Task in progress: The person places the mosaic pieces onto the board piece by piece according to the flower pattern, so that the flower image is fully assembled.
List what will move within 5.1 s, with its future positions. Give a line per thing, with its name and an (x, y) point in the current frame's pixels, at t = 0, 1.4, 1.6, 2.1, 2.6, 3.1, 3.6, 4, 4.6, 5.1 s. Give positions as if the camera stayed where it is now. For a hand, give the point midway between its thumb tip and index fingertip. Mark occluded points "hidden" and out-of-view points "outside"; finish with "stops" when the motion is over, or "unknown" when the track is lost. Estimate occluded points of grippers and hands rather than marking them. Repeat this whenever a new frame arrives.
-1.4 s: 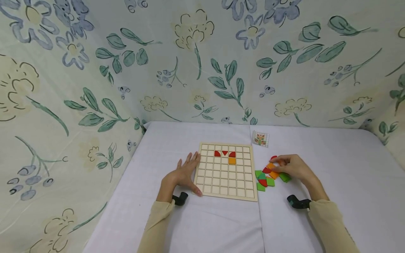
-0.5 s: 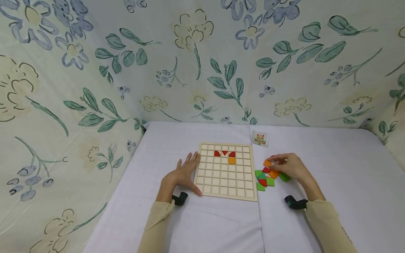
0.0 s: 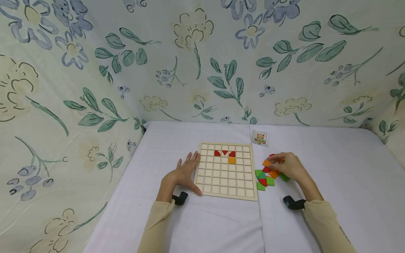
orange square tile: (267, 162) (266, 162) (267, 161) (260, 159) (234, 159) (226, 160) stops
right hand: (271, 164) (270, 163) (271, 163) (264, 161) (238, 160) (229, 161) (229, 161) (228, 161) (261, 156) (286, 159)

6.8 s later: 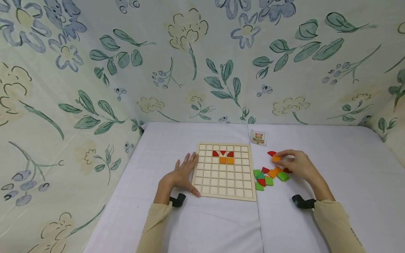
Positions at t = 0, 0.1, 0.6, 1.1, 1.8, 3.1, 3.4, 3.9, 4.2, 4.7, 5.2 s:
orange square tile: (276, 159) (274, 159) (255, 157) (223, 159) (217, 160) stops
right hand: (279, 161) (277, 160) (257, 159) (225, 160) (220, 160) (234, 159) (253, 160) (271, 169) (274, 176) stops

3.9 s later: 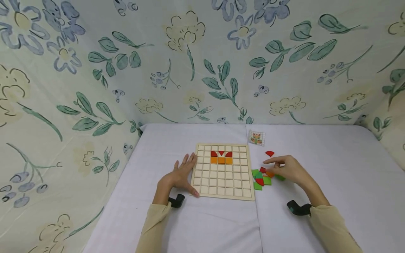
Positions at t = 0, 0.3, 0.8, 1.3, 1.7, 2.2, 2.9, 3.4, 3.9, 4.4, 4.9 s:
orange square tile: (270, 174) (271, 173) (269, 172) (268, 171) (267, 172) (265, 167) (247, 167) (228, 166) (222, 167) stops
right hand: (269, 168) (272, 175) (274, 174) (271, 172) (270, 173) (268, 170) (249, 170) (231, 168) (225, 169) stops

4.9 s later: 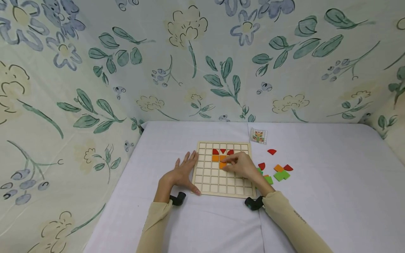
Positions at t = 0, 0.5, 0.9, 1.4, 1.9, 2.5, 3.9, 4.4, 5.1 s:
teal quarter-circle tile: (259, 174) (259, 174) (259, 174) (259, 174) (259, 174) (259, 171) (260, 165) (259, 166) (257, 168)
right hand: (226, 166) (235, 164) (258, 160) (271, 161) (263, 173) (264, 171) (265, 167) stops

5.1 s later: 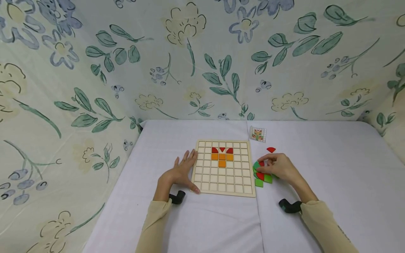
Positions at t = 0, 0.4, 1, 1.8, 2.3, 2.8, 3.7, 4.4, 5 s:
teal quarter-circle tile: (256, 166) (256, 166) (257, 166) (257, 166) (257, 167) (254, 165) (231, 165) stops
right hand: (261, 167) (259, 168) (261, 168) (261, 167) (259, 168) (257, 167) (233, 165) stops

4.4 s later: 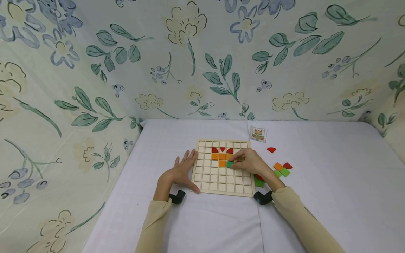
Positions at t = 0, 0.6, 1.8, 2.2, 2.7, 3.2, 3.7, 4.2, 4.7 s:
red quarter-circle tile: (259, 178) hidden (260, 176) (261, 174) (265, 171) stops
right hand: (234, 165) (234, 164) (262, 173) (263, 173) (266, 171) (264, 176) stops

